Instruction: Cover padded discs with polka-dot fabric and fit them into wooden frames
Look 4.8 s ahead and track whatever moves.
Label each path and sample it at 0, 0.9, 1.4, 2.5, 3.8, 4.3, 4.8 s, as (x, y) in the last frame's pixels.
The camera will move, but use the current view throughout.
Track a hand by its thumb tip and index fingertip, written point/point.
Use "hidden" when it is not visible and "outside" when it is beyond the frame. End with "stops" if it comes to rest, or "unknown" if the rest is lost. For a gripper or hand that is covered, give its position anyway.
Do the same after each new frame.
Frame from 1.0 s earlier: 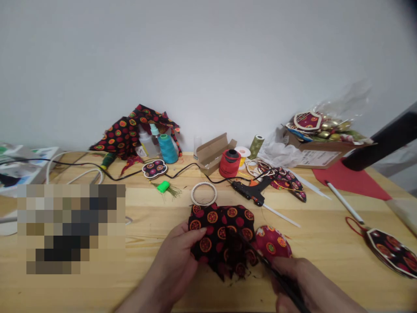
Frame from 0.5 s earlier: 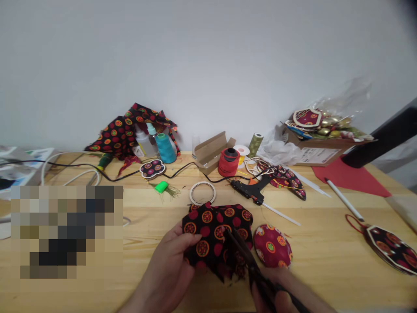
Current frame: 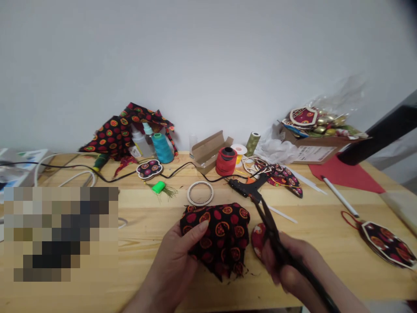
black scissors: hidden (271, 214) (269, 215) (284, 237) hidden (271, 268) (265, 258)
left hand: (211, 220)/(210, 210) (216, 227)/(216, 213) (214, 221)/(217, 214) (207, 217)/(216, 212) (215, 225)/(216, 209) (221, 233)/(216, 215) (223, 238)/(219, 217)

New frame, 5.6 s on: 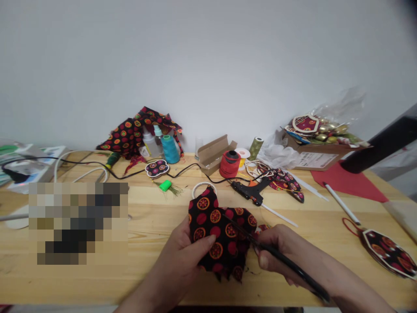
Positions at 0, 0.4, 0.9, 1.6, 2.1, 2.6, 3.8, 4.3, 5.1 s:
black polka-dot fabric scrap: (227, 233) (226, 233) (227, 234) (229, 235) (229, 235) (230, 234) (234, 235) stops
left hand: (224, 233)/(221, 215) (221, 228)/(217, 211) (222, 222)/(214, 211) (224, 228)/(214, 209) (224, 228)/(213, 208) (211, 215)/(212, 203) (217, 225)/(208, 198) (218, 227)/(208, 198) (218, 229)/(223, 221)
right hand: (253, 257)/(274, 267) (247, 258)/(273, 265) (249, 259)/(276, 265) (251, 264)/(268, 270) (252, 264)/(270, 273) (259, 261)/(274, 267) (260, 264)/(276, 270) (255, 271)/(277, 273) (253, 262)/(273, 266)

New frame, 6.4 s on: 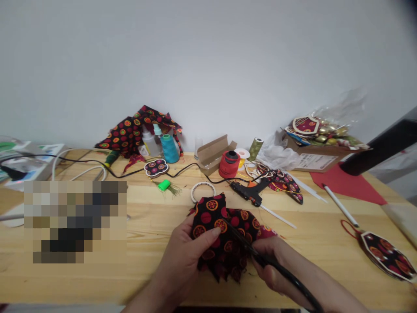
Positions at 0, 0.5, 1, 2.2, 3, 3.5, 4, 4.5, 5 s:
black scissors: (262, 259) (263, 256) (262, 257) (266, 260) (267, 264) (267, 267) (265, 265) (264, 265) (260, 250)
black polka-dot fabric circle: (210, 226) (210, 228) (211, 228) (211, 233) (212, 240) (213, 244) (211, 251) (211, 252) (209, 230)
left hand: (225, 227)/(220, 214) (225, 230)/(220, 214) (225, 231)/(220, 213) (226, 236)/(220, 213) (226, 231)/(221, 212) (227, 233)/(222, 215) (229, 242)/(226, 218) (229, 244)/(226, 217) (193, 219)/(203, 215)
right hand: (254, 276)/(268, 278) (267, 268)/(269, 276) (266, 269)/(268, 278) (257, 283)/(276, 280) (263, 300)/(280, 281) (265, 309)/(278, 285) (257, 302)/(278, 283) (253, 301)/(277, 282) (240, 261)/(258, 268)

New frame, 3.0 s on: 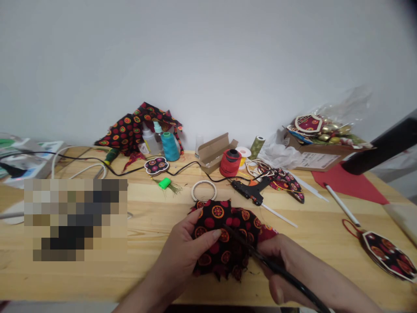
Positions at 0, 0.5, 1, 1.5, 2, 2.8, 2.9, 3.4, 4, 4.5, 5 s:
black scissors: (268, 263) (268, 266) (267, 264) (266, 264) (261, 249) (250, 264) (250, 264) (255, 265) stops
black polka-dot fabric circle: (213, 239) (214, 243) (212, 250) (212, 251) (210, 229) (202, 235) (202, 235) (206, 239) (205, 241) (204, 242) (207, 248)
left hand: (227, 230)/(222, 211) (228, 232)/(223, 213) (231, 241)/(227, 217) (230, 243)/(227, 216) (194, 218)/(204, 214) (213, 217)/(216, 217) (214, 218)/(217, 217) (217, 225)/(217, 222) (216, 229)/(217, 226) (212, 225)/(208, 221) (217, 232)/(212, 227)
right hand: (264, 299)/(282, 280) (267, 308)/(279, 284) (258, 301)/(279, 282) (254, 301)/(279, 281) (242, 260)/(259, 267) (229, 292)/(254, 281) (235, 291)/(255, 283) (244, 284)/(257, 284) (241, 294)/(266, 278) (245, 292)/(266, 282) (245, 295)/(266, 286)

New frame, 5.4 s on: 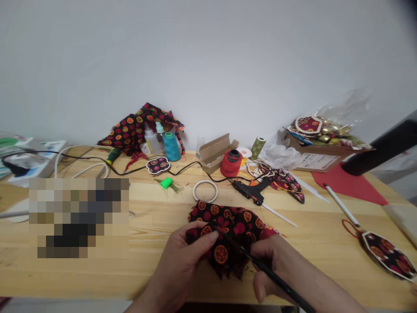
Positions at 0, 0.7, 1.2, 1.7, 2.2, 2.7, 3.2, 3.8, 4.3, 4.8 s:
black scissors: (259, 264) (261, 268) (261, 269) (262, 268) (264, 271) (266, 273) (317, 234) (328, 237) stops
black polka-dot fabric scrap: (231, 229) (231, 229) (230, 229) (229, 229) (229, 229) (230, 228) (229, 233) (224, 225) (246, 207) hidden
black polka-dot fabric circle: (210, 247) (212, 252) (212, 255) (214, 255) (214, 257) (215, 256) (201, 242) (209, 264) (212, 252) (214, 243)
left hand: (218, 231)/(212, 227) (218, 232)/(214, 231) (221, 239)/(219, 242) (219, 237)/(218, 238) (220, 244)/(224, 251) (221, 245)/(224, 254) (212, 222)/(214, 220) (217, 253)/(224, 260) unknown
right hand: (246, 298)/(270, 285) (250, 302)/(270, 284) (248, 310)/(273, 288) (255, 312)/(277, 288) (264, 299)/(278, 287) (254, 305)/(278, 288) (307, 236)/(319, 246) (239, 265)/(235, 207) (261, 204)/(253, 206) unknown

